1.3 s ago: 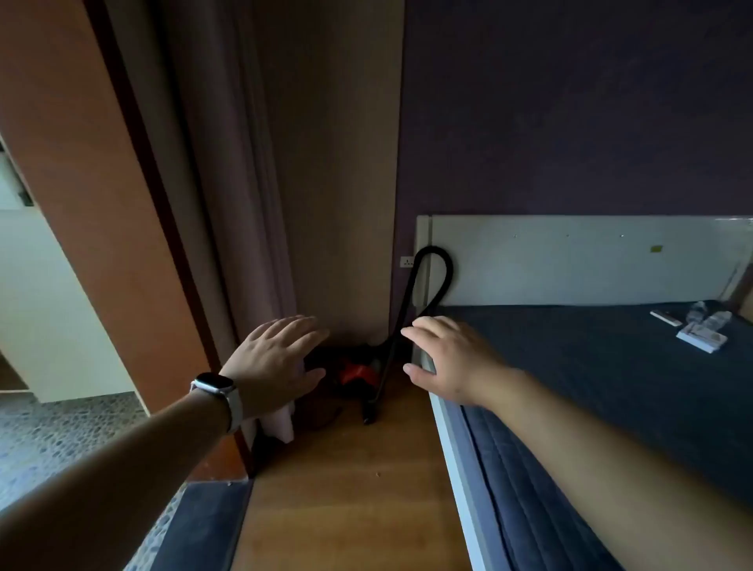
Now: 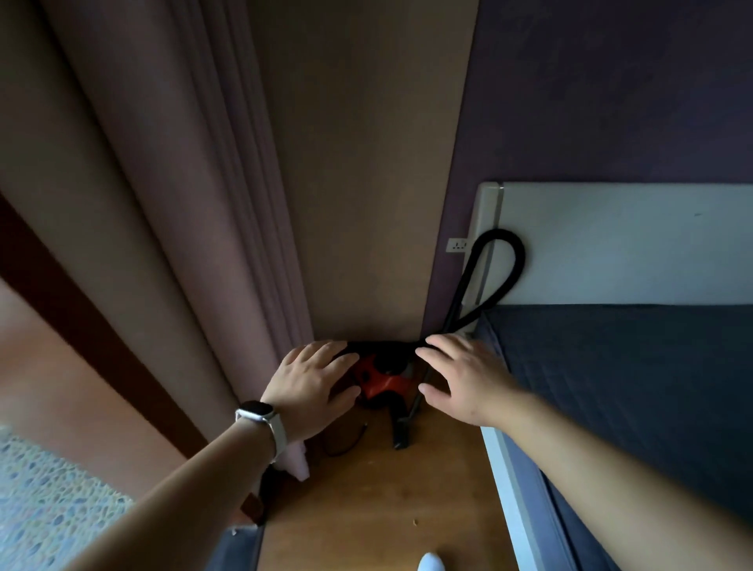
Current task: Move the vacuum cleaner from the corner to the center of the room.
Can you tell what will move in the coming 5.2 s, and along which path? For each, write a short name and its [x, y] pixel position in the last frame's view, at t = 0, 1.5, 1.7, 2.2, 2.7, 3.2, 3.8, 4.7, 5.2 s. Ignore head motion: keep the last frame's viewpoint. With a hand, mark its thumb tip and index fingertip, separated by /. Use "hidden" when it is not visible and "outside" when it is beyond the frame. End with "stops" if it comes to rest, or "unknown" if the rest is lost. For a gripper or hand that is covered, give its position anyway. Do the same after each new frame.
red and black vacuum cleaner: [384, 374] [384, 374] [384, 374] [384, 374] [385, 378] [384, 382] [385, 373] [435, 310] [462, 298]
left hand: [356, 389]/[352, 360] [383, 347]/[379, 350] [381, 371]/[379, 367] [382, 374]/[377, 362] [392, 362]/[388, 355] [395, 361]/[390, 363] [397, 345]/[392, 342] [453, 264]/[446, 262] [494, 248]/[484, 247]
right hand: [421, 386]/[420, 352] [427, 346]/[432, 338] [427, 364]/[434, 357] [426, 372]/[434, 366] [425, 368]/[430, 363] [425, 367]/[428, 362] [433, 346]/[436, 346] [501, 260]/[506, 258] [544, 257]/[552, 252]

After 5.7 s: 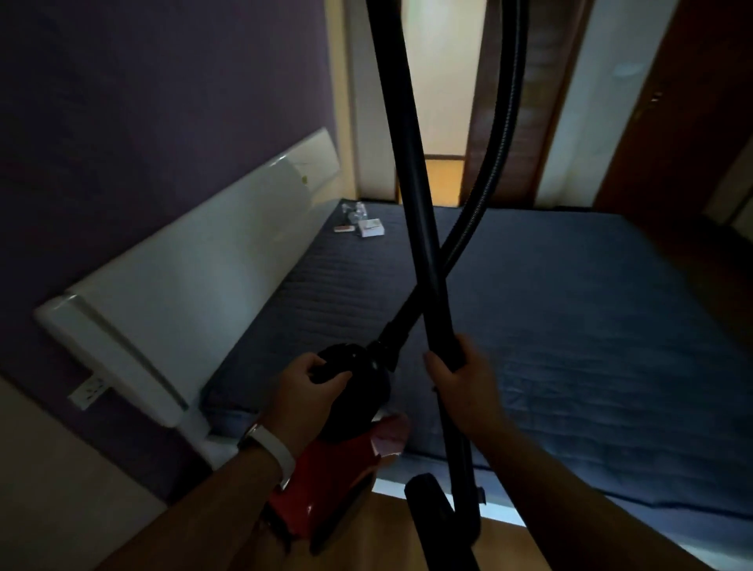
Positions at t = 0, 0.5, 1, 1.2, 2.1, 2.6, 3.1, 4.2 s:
red and black vacuum cleaner: [339, 438] [621, 474] outside outside outside outside outside outside
left hand: [348, 376]/[334, 381] [652, 399]/[634, 401] outside outside outside outside outside outside
right hand: [427, 354]/[433, 345] outside outside outside outside unknown

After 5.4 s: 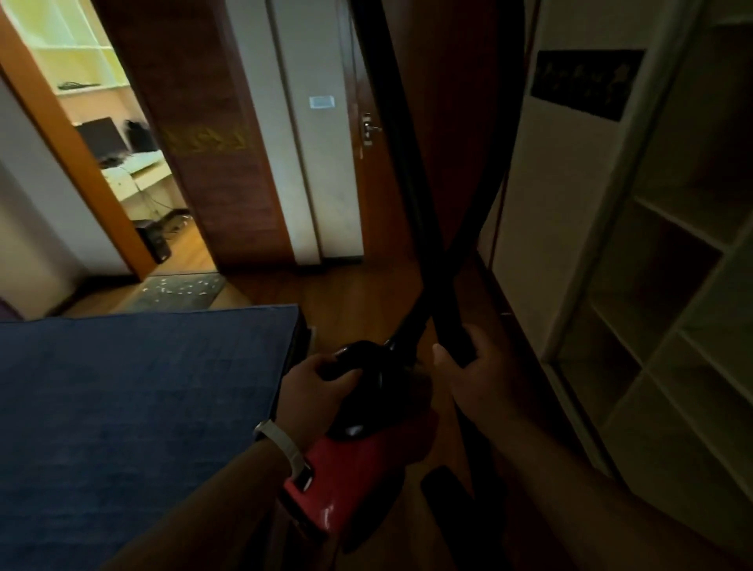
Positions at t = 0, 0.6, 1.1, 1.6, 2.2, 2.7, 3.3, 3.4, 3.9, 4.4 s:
red and black vacuum cleaner: [359, 438] [310, 299] [287, 225] [306, 197] [300, 173] [269, 164] [225, 161] [217, 158] [174, 167] [97, 179]
left hand: [358, 369]/[347, 364] [307, 264]/[302, 270] [290, 202]/[285, 204] [304, 181]/[301, 184] [295, 163]/[291, 168] [263, 155]/[260, 158] [212, 154]/[211, 156] [203, 151]/[203, 153] [156, 162]/[156, 165] [82, 174]/[83, 177]
right hand: [435, 347]/[439, 339] [353, 244]/[355, 235] [324, 191]/[326, 184] [332, 167]/[334, 165] [314, 150]/[316, 144] [282, 142]/[283, 138] [223, 142]/[225, 140] [214, 141]/[215, 138] [165, 148]/[165, 144] [96, 159]/[97, 156]

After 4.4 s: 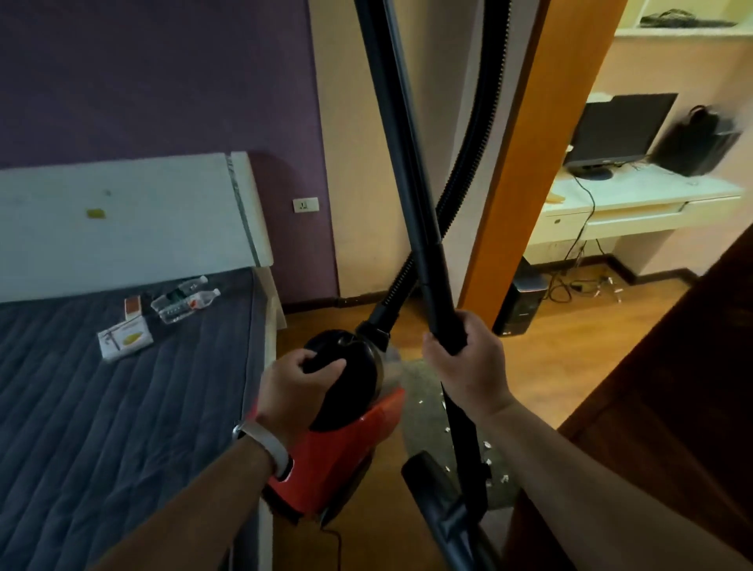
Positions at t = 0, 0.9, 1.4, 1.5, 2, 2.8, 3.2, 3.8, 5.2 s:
red and black vacuum cleaner: [333, 426] [308, 238] [311, 228] [311, 226] [316, 234] [346, 297] [353, 311] [362, 321] [357, 326]
left hand: [340, 360]/[330, 372] [314, 189]/[306, 196] [313, 186]/[306, 191] [313, 185]/[307, 190] [324, 202]/[319, 205] [351, 274]/[347, 276] [358, 290]/[352, 293] [368, 302]/[363, 304] [321, 320]/[319, 318]
right hand: [423, 335]/[438, 325] [365, 180]/[371, 178] [356, 169]/[362, 166] [352, 168]/[358, 165] [358, 189]/[362, 186] [387, 260]/[389, 260] [391, 274]/[393, 274] [402, 284]/[404, 285] [352, 299]/[353, 294]

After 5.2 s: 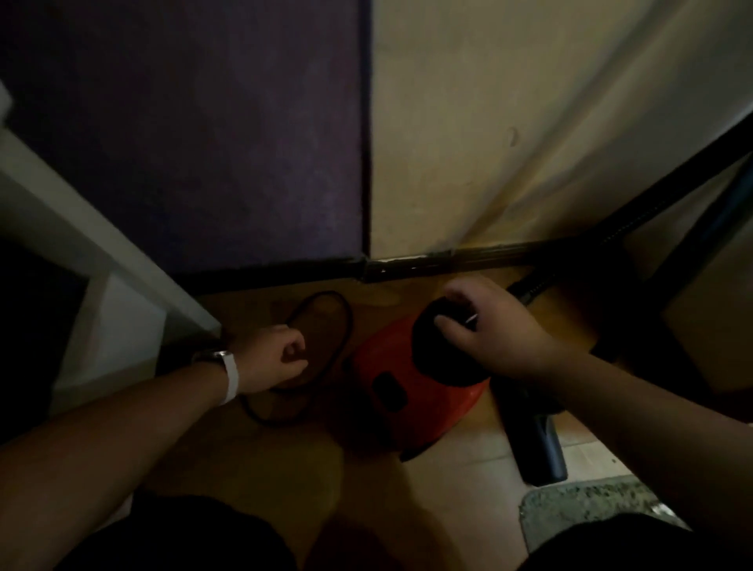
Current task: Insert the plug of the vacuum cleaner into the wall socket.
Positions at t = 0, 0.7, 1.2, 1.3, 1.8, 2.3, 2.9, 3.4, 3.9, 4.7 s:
black power plug with cord: hidden [215, 359] [213, 367] [219, 365] [278, 329] [294, 258] [359, 256] [334, 165] [382, 200] [363, 208]
left hand: [307, 363]/[304, 350] [248, 384]/[258, 374] [261, 387]/[274, 378] [265, 381]/[279, 366] [311, 311]/[317, 311] [310, 235]/[317, 238] [310, 173]/[332, 207] [367, 196]/[374, 212] [374, 230]/[364, 253] [325, 251]/[325, 247]
right hand: [436, 318]/[439, 292] [354, 355]/[362, 330] [354, 359]/[362, 340] [354, 359]/[364, 341] [339, 344]/[347, 315] [332, 244]/[349, 243] [369, 213]/[379, 219] [378, 225]/[388, 241] [371, 204]/[377, 226] [355, 212]/[364, 237]

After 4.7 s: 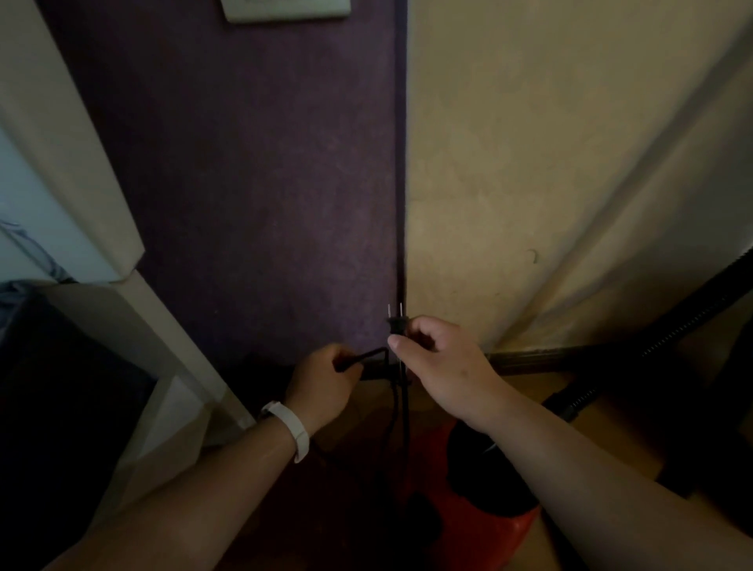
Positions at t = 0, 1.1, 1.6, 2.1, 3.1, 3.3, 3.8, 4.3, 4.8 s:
black power plug with cord: [397, 325] [305, 63] outside outside outside outside outside outside outside
left hand: [361, 361]/[362, 358] [289, 75]/[315, 102] outside/[271, 5] outside outside/[279, 10] outside/[279, 1] outside outside/[285, 10] [318, 260]/[324, 277]
right hand: [389, 333]/[396, 354] [338, 111]/[343, 153] [375, 250]/[372, 241] [334, 136]/[341, 148] [255, 87]/[255, 126] [258, 79]/[260, 120] [271, 61]/[270, 96] [292, 68]/[291, 105] [338, 238]/[340, 256]

